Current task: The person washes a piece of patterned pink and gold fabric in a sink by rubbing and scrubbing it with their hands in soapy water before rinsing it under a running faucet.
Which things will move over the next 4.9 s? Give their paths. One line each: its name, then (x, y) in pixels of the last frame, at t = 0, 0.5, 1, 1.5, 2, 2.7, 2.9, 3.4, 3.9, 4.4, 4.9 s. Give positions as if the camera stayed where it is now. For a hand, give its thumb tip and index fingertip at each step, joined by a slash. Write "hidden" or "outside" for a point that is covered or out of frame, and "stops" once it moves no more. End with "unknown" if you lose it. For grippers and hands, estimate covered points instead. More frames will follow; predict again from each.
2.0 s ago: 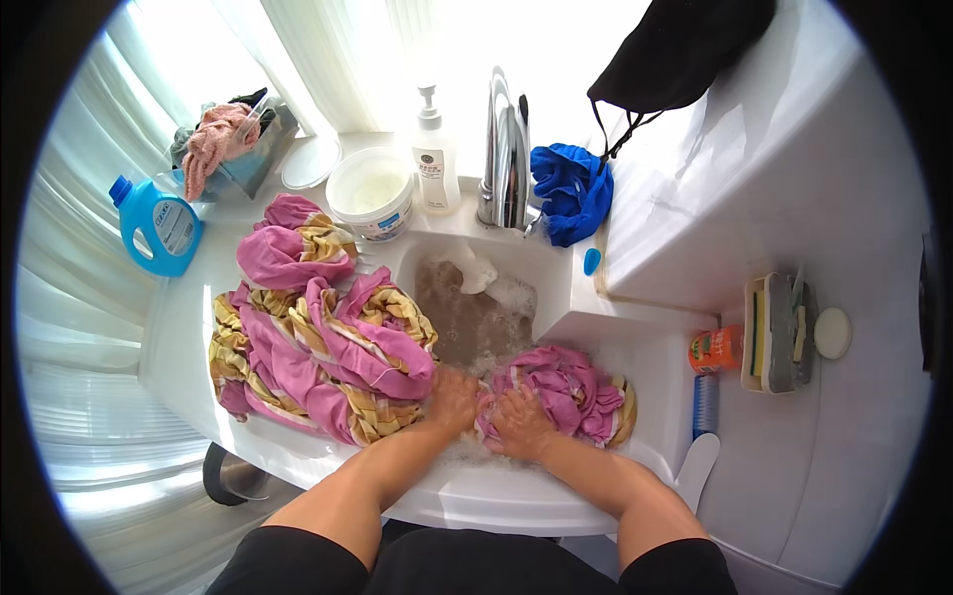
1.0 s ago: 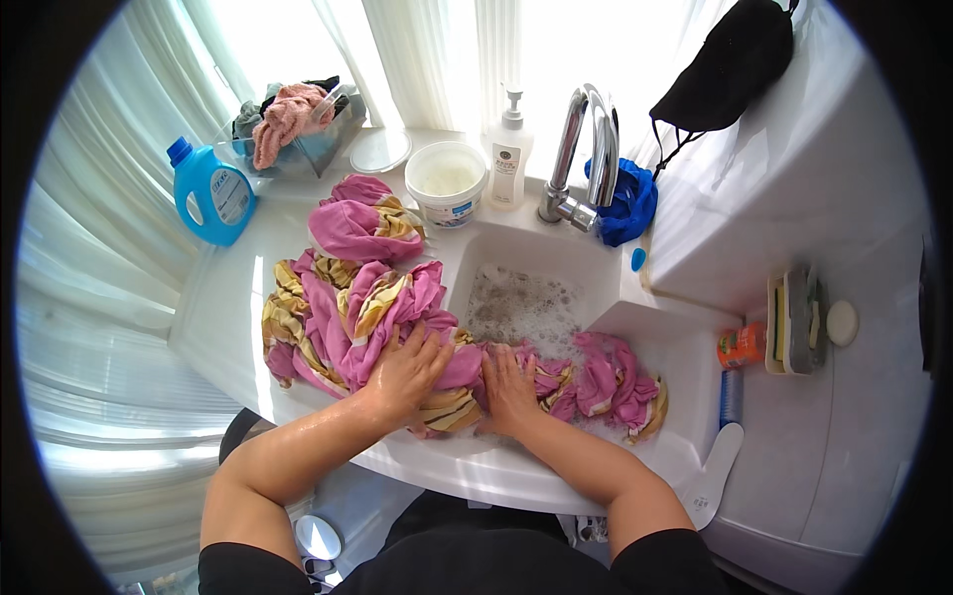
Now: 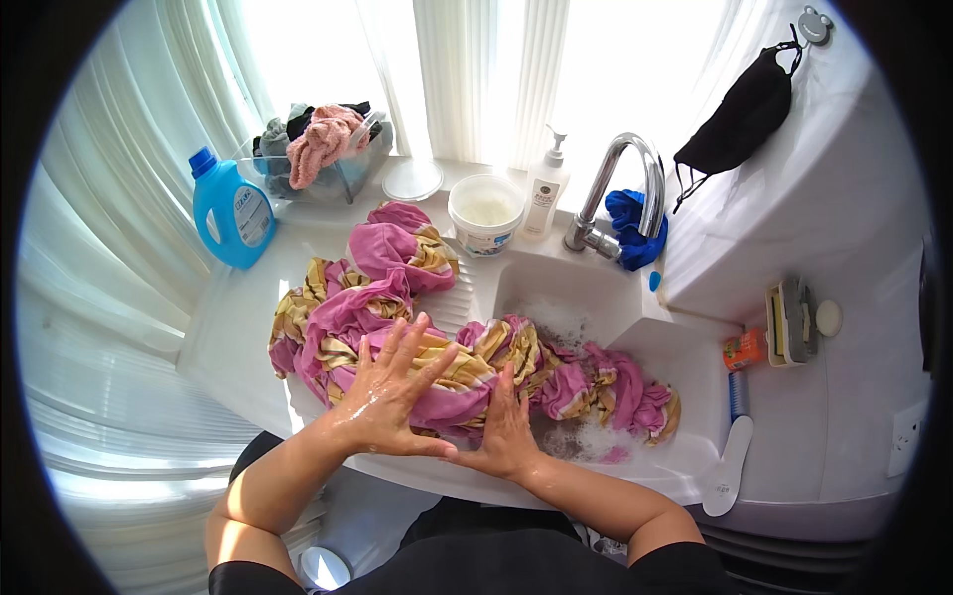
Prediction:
pink and gold patterned fabric: (417, 350) (416, 342) (429, 356) (416, 350) (442, 363) (432, 315) (415, 301) (385, 317) (385, 319) (376, 322) (373, 324)
left hand: (447, 446)/(446, 346) (473, 391)/(462, 362) (443, 360)/(417, 344) (520, 418)/(540, 341) (533, 374)/(526, 365) (445, 273)/(462, 251) (400, 247)/(418, 220) (494, 359)/(492, 298) (488, 347)/(494, 316) (493, 351)/(491, 344) (505, 347)/(499, 337)
right hand: (444, 460)/(501, 372) (450, 404)/(467, 374) (527, 408)/(538, 346) (577, 412)/(610, 386) (605, 388)/(618, 369) (552, 343)/(580, 304) (501, 338)/(523, 300) (466, 337)/(457, 321) (537, 309)/(493, 325) (485, 314)/(471, 309) (483, 320)/(470, 320)

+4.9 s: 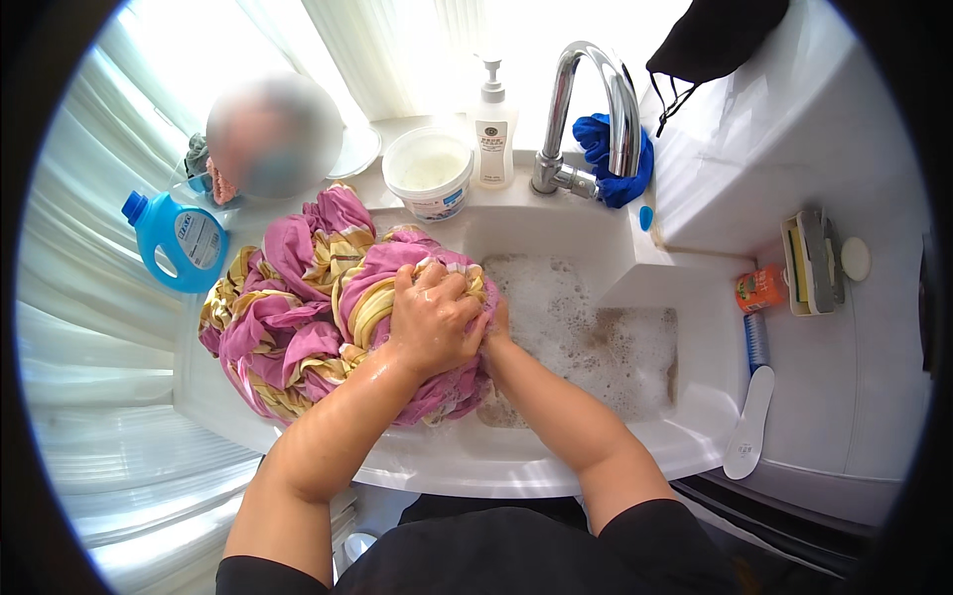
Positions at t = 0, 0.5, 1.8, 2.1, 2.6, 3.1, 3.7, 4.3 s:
round metal drain stopper: hidden hidden hidden hidden hidden hidden (538, 338) (629, 399)
left hand: (485, 321)/(476, 310) (439, 276)/(414, 254) (432, 274)/(429, 278) (426, 257)/(430, 273) (554, 384)/(552, 365) (528, 383)/(519, 366) (529, 368)/(521, 351) (548, 398)/(542, 379)
right hand: (467, 283)/(454, 286) (525, 274)/(458, 285) (453, 297)/(449, 299) (452, 280)/(452, 286) (536, 332)/(541, 316) (533, 331)/(528, 323) (547, 342)/(548, 332) (585, 372)/(587, 351)

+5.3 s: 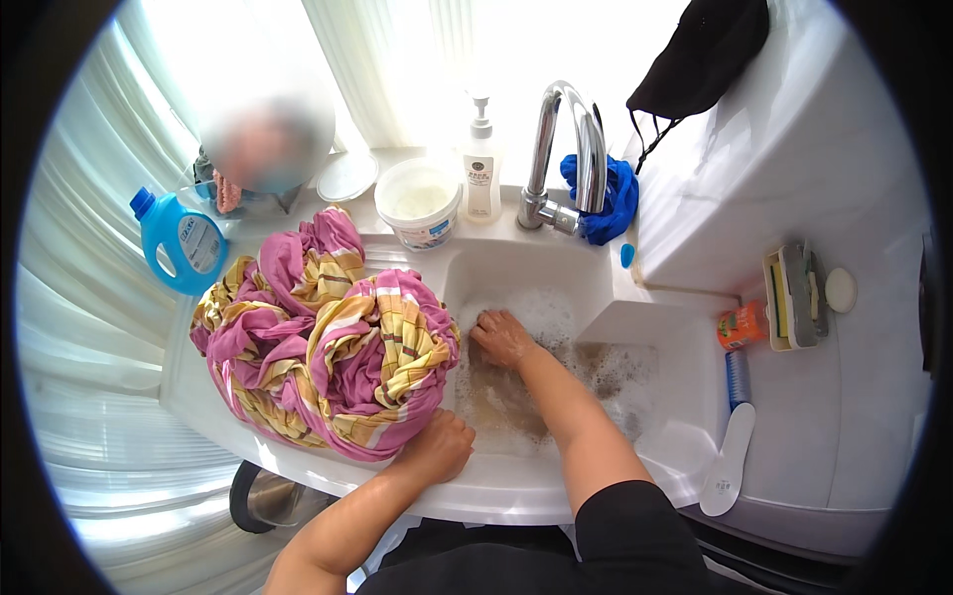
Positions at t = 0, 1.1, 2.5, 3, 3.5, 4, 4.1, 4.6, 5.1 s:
left hand: (470, 450)/(462, 441) (486, 434)/(480, 421) (494, 407)/(489, 385) (490, 424)/(485, 404) (490, 433)/(485, 415) stops
right hand: (486, 349)/(477, 331) (538, 315)/(541, 299) (624, 363)/(628, 361) (572, 357)/(579, 358) (538, 401)/(539, 401) (627, 407)/(631, 409) (616, 430)/(620, 435) (619, 374)/(618, 364) (537, 435)/(522, 415)

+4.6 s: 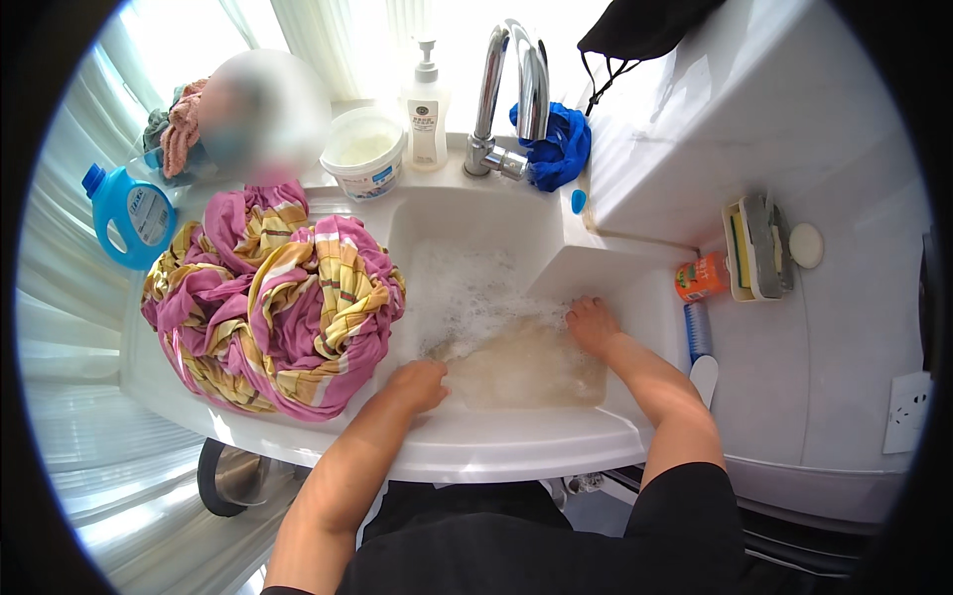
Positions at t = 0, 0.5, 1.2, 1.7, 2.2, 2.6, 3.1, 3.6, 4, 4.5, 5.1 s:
left hand: (446, 391)/(440, 376) (446, 391)/(440, 378) (448, 390)/(441, 378) (450, 392)/(444, 381) (447, 392)/(441, 378) (455, 363)/(453, 354) (452, 356)/(450, 352) (452, 359)/(449, 354) (458, 384)/(455, 374) (278, 267)/(240, 217) (334, 281)/(330, 269)
right hand: (576, 328)/(575, 319) (494, 392)/(478, 371) (426, 349)/(420, 319) (555, 369)/(551, 344) (455, 313)/(451, 279) (414, 306)/(413, 281) (467, 318)/(467, 284) (552, 323)/(572, 307) (515, 394)/(517, 388) (348, 253)/(358, 232) (363, 304)/(381, 279)

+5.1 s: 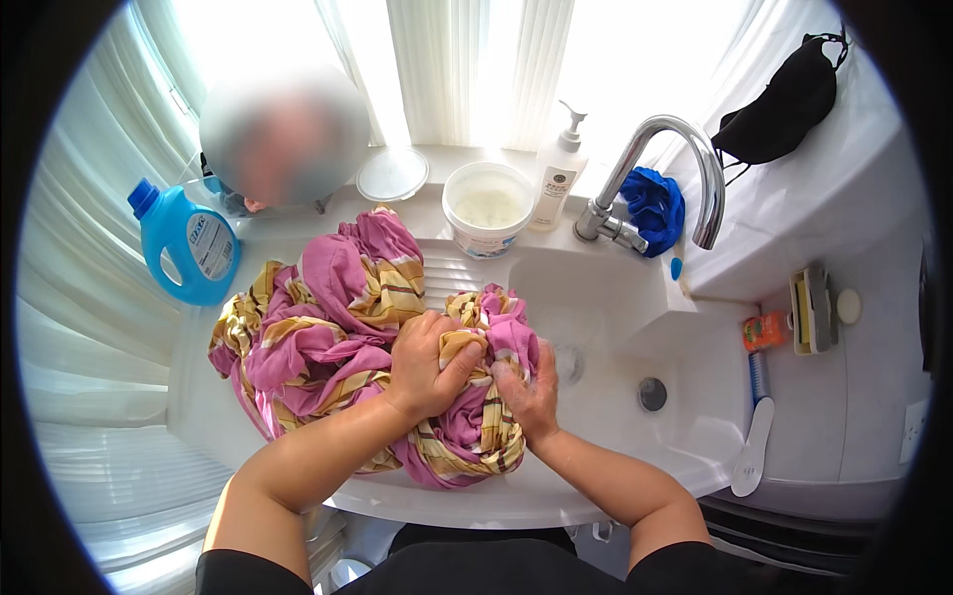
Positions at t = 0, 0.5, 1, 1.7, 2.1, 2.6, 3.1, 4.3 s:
left hand: (479, 350)/(466, 335) (476, 295)/(468, 299) (477, 402)/(426, 313) (464, 401)/(446, 360) (487, 473)/(469, 415) (477, 368)/(470, 361) (470, 331)/(462, 329) (503, 342)/(462, 302)
right hand: (495, 368)/(509, 342) (504, 337)/(521, 315) (519, 378)/(525, 353) (474, 469)/(468, 455) (456, 483)/(483, 389) (479, 377)/(479, 355) (492, 350)/(489, 333) (516, 367)/(521, 355)

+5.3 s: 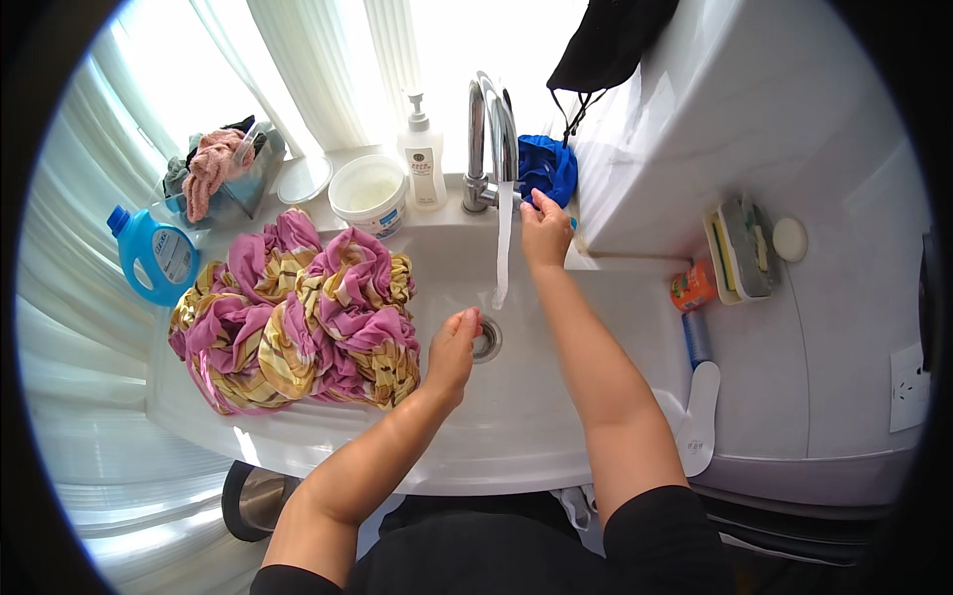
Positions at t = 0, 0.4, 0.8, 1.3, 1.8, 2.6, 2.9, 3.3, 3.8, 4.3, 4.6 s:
round metal drain stopper: (586, 365) (586, 365) (586, 365) (586, 365) (586, 365) (586, 365) (586, 365) (586, 365) (456, 410) (471, 366) (484, 354)
left hand: (472, 313)/(479, 312) (460, 295)/(473, 308) (490, 290)/(517, 293) (473, 318)/(491, 325) (568, 311)/(568, 301) (445, 337)/(452, 349) (435, 333)/(444, 343) (440, 337)/(449, 348) (459, 430)/(446, 388) (450, 350)/(481, 356) (469, 333)/(501, 344)
right hand: (526, 199)/(532, 191) (480, 292)/(475, 307) (490, 301)/(478, 325) (523, 311)/(508, 325) (576, 305)/(567, 307) (549, 335)/(585, 333) (500, 366)/(510, 335) (523, 352)/(554, 330) (464, 370)/(452, 346) (495, 434)/(472, 417) (503, 372)/(492, 362)

